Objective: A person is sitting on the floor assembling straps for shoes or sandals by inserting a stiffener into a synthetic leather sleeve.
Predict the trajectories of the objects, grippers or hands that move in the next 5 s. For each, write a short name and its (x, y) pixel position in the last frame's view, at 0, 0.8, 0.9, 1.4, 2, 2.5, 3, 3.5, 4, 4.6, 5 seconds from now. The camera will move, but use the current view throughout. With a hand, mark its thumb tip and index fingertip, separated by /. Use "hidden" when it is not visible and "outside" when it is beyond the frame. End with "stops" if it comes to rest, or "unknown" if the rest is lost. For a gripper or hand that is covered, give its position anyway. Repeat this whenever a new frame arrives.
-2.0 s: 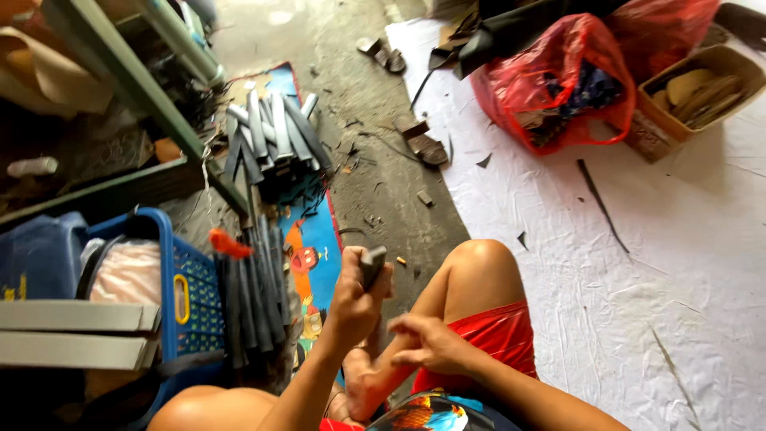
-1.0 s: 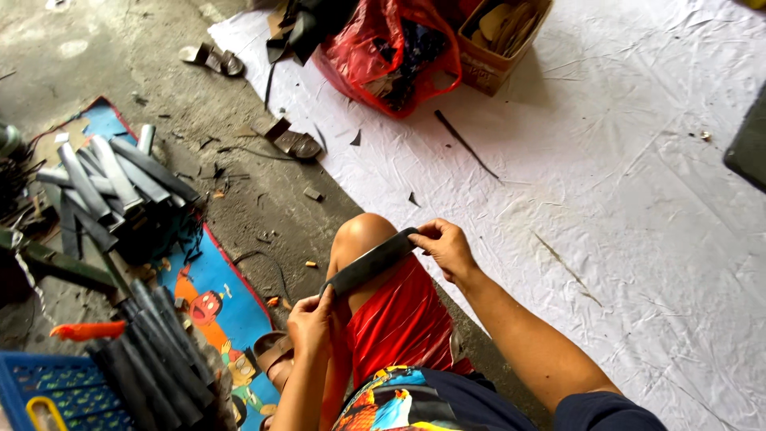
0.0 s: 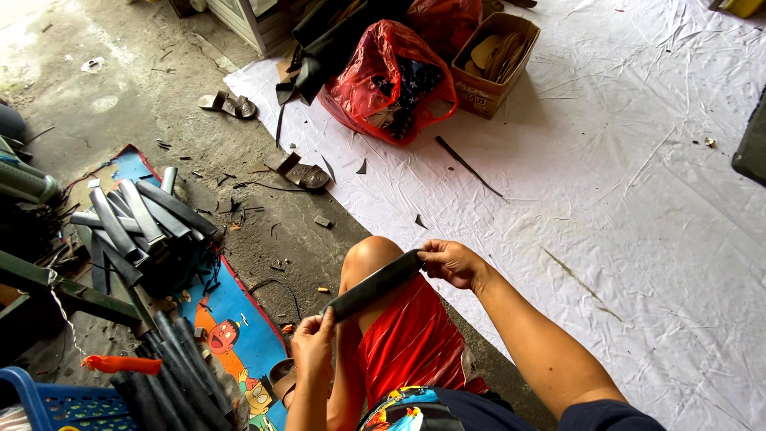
black padded leather strap: (373, 285) (372, 281) (370, 286) (369, 278) (371, 277) (365, 275) (368, 271) (332, 326) (223, 373) (170, 204) (170, 204)
left hand: (328, 311)/(327, 321) (269, 322)/(268, 336) (285, 321)/(285, 333) (300, 313)/(302, 324) (286, 309)/(294, 315) (283, 313)/(289, 320) (318, 297)/(323, 305) (215, 314)/(211, 313) (121, 367)/(101, 371) (88, 372)/(66, 379) (96, 360)/(83, 364)
right hand: (418, 256)/(421, 255) (455, 229)/(457, 231) (441, 244)/(443, 244) (431, 247)/(435, 247) (427, 233)/(425, 239) (434, 229)/(433, 238) (409, 251)/(411, 257) (369, 321)/(347, 305) (237, 392)/(238, 390) (154, 257)/(173, 244) (108, 378)/(100, 358)

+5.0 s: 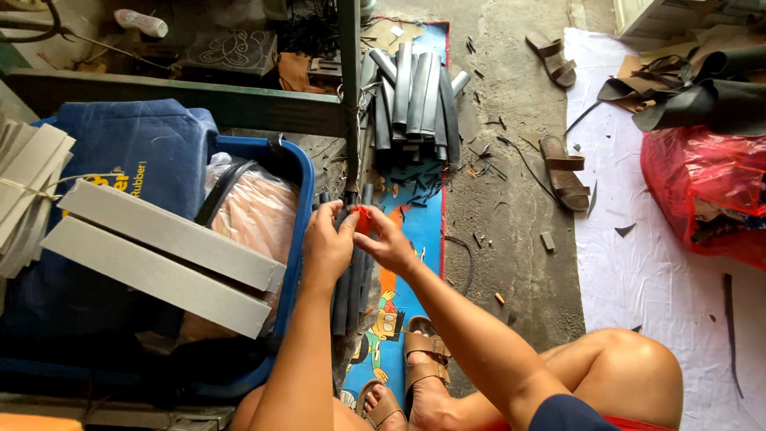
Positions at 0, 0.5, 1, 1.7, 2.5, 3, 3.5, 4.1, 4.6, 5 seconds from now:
black leather sleeve: hidden hidden hidden hidden hidden (386, 262) (371, 294) (351, 254) (356, 176) (360, 161)
orange fabric puller on a string: (361, 219) (368, 255) (364, 220) (366, 217) (360, 186) (362, 187) (362, 187) (359, 180) (361, 199) (362, 213)
left hand: (356, 216)/(341, 205) (369, 229)/(364, 225) (345, 222)/(329, 214) (351, 218)/(353, 196) (368, 204)/(359, 201) (369, 199)/(359, 199) (366, 203)/(358, 194) (359, 190)/(350, 188) (370, 171)/(367, 185) (367, 139)/(360, 158)
right hand: (351, 237)/(354, 213) (377, 259)/(367, 271) (368, 218)/(365, 228) (365, 200)/(363, 212) (361, 239)/(363, 252) (378, 261)/(386, 250) (362, 285)/(370, 269) (357, 194)/(357, 207) (376, 146)/(369, 173) (353, 167)/(353, 177)

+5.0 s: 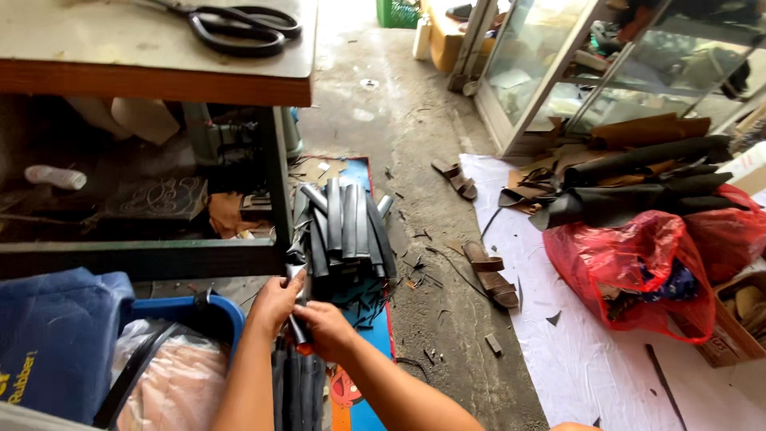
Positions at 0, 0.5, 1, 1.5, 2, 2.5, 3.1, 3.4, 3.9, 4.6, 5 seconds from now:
black leather sleeve: (297, 296) (294, 278) (296, 280) (296, 280) (299, 288) (301, 290) (301, 292) (302, 288) (307, 289) (309, 291) (315, 298)
gray stiffener strip: outside outside outside outside outside outside outside (332, 410) (383, 414) (360, 427) outside
orange fabric puller on a string: (304, 347) (302, 329) (317, 350) (323, 356) (326, 374) (331, 400) (318, 389) (314, 399) (327, 381) (329, 401) (329, 398)
left hand: (302, 273)/(297, 291) (309, 346)/(311, 354) (314, 322)/(315, 327) (308, 292)/(325, 329) (316, 321)/(326, 332) (321, 339)/(321, 338) (326, 354)/(328, 337) (326, 354)/(323, 338) (325, 361)/(326, 344) (335, 373)/(334, 341) (340, 365)/(338, 351)
right hand: (290, 303)/(290, 313) (287, 271)/(291, 278) (292, 275)/(295, 290) (338, 369)/(333, 366) (341, 383)/(345, 393) outside outside (350, 424)/(320, 386) (360, 358)/(359, 360) (321, 359)/(324, 366) (322, 355)/(330, 356)

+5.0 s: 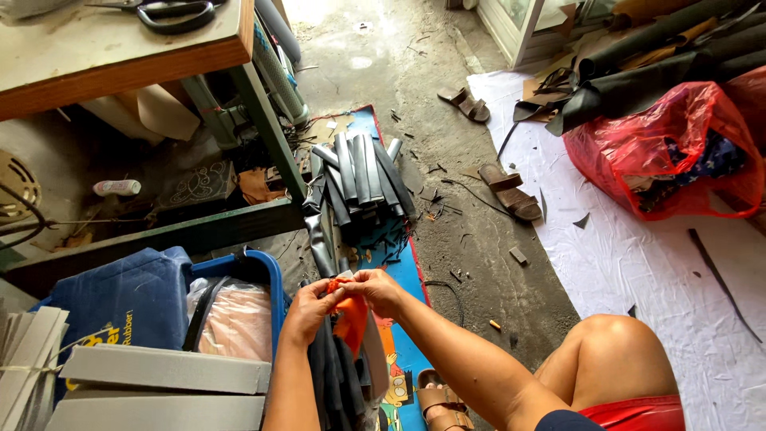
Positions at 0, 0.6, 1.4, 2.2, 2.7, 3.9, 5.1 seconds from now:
gray stiffener strip: (372, 344) (360, 343) (372, 333) (345, 313) (357, 329) (357, 349) (363, 364)
orange fabric puller on a string: (349, 317) (344, 319) (349, 300) (348, 291) (348, 307) (346, 308) (344, 314)
left hand: (351, 290)/(349, 279) (335, 290)/(341, 285) (334, 273)/(337, 270) (336, 282)/(333, 280) (334, 281)/(331, 278) (339, 287)/(332, 281) (328, 289)/(349, 298)
right hand: (338, 286)/(346, 286) (341, 286)/(352, 286) (347, 283)/(352, 289) (352, 294)/(354, 289) (344, 323)/(352, 319) (343, 295)/(343, 288) (349, 337)/(356, 337)

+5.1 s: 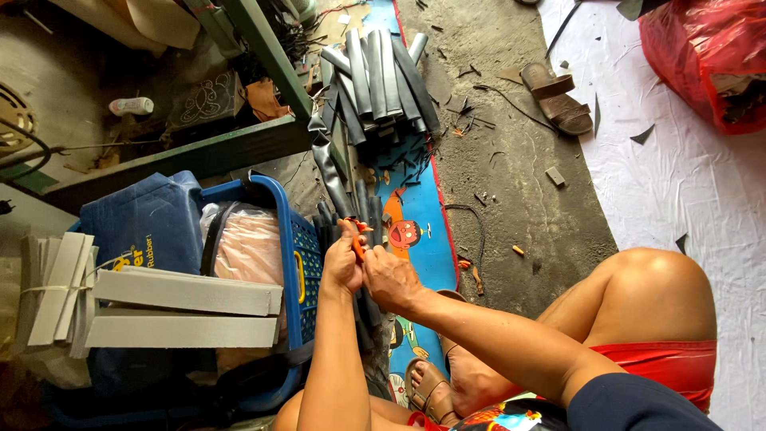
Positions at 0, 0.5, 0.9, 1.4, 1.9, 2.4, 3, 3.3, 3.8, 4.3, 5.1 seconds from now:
black leather sleeve: (329, 171) (330, 176) (331, 175) (332, 192) (340, 224) (342, 228) (351, 250) (351, 256) (355, 266) (368, 293) (363, 302)
gray stiffener strip: (378, 293) (380, 313) (379, 321) (369, 329) (372, 341) (370, 325) (366, 316) (365, 314) (363, 297) (374, 311) hidden
orange fabric puller on a string: (358, 244) (361, 284) (360, 295) (360, 292) (357, 300) hidden hidden hidden hidden hidden (338, 233)
left hand: (341, 219)/(364, 227) (352, 226)/(361, 233) (353, 242)/(360, 252) (363, 251)/(368, 262) (374, 287)/(381, 301) (364, 296)/(381, 309) (365, 320)/(384, 316) (360, 326)/(384, 323) (373, 331)/(388, 344) (397, 367)/(408, 376) (375, 382)/(388, 370)
right hand: (363, 268)/(371, 268) (359, 191)/(355, 208) (319, 202)/(320, 203) (318, 211)/(322, 217) (328, 251)/(347, 248) (333, 255)/(339, 251) (370, 292)/(373, 287) (373, 323)/(377, 311) (388, 335)/(392, 337) (404, 363)/(407, 369) (397, 358)/(395, 355)

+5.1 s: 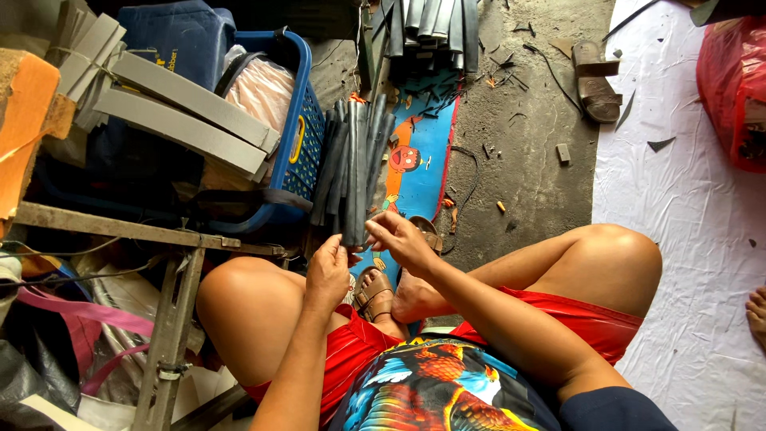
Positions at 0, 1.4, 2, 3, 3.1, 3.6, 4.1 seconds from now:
black leather sleeve: (356, 174) (366, 171) (375, 179) (385, 186) stops
orange fabric puller on a string: (356, 98) (365, 103) (370, 106) (377, 115) stops
left hand: (341, 247)/(355, 242) (373, 243)/(362, 236) (381, 185)/(375, 186) (387, 142)/(383, 151) (385, 139)/(382, 147) (385, 135)/(379, 142) (388, 131)/(383, 135)
right hand: (367, 229)/(366, 230) (367, 216)/(366, 220) (381, 197)/(381, 210) (391, 173)/(387, 192) (392, 172)/(389, 193) (386, 155)/(385, 172) (379, 202)/(381, 208)

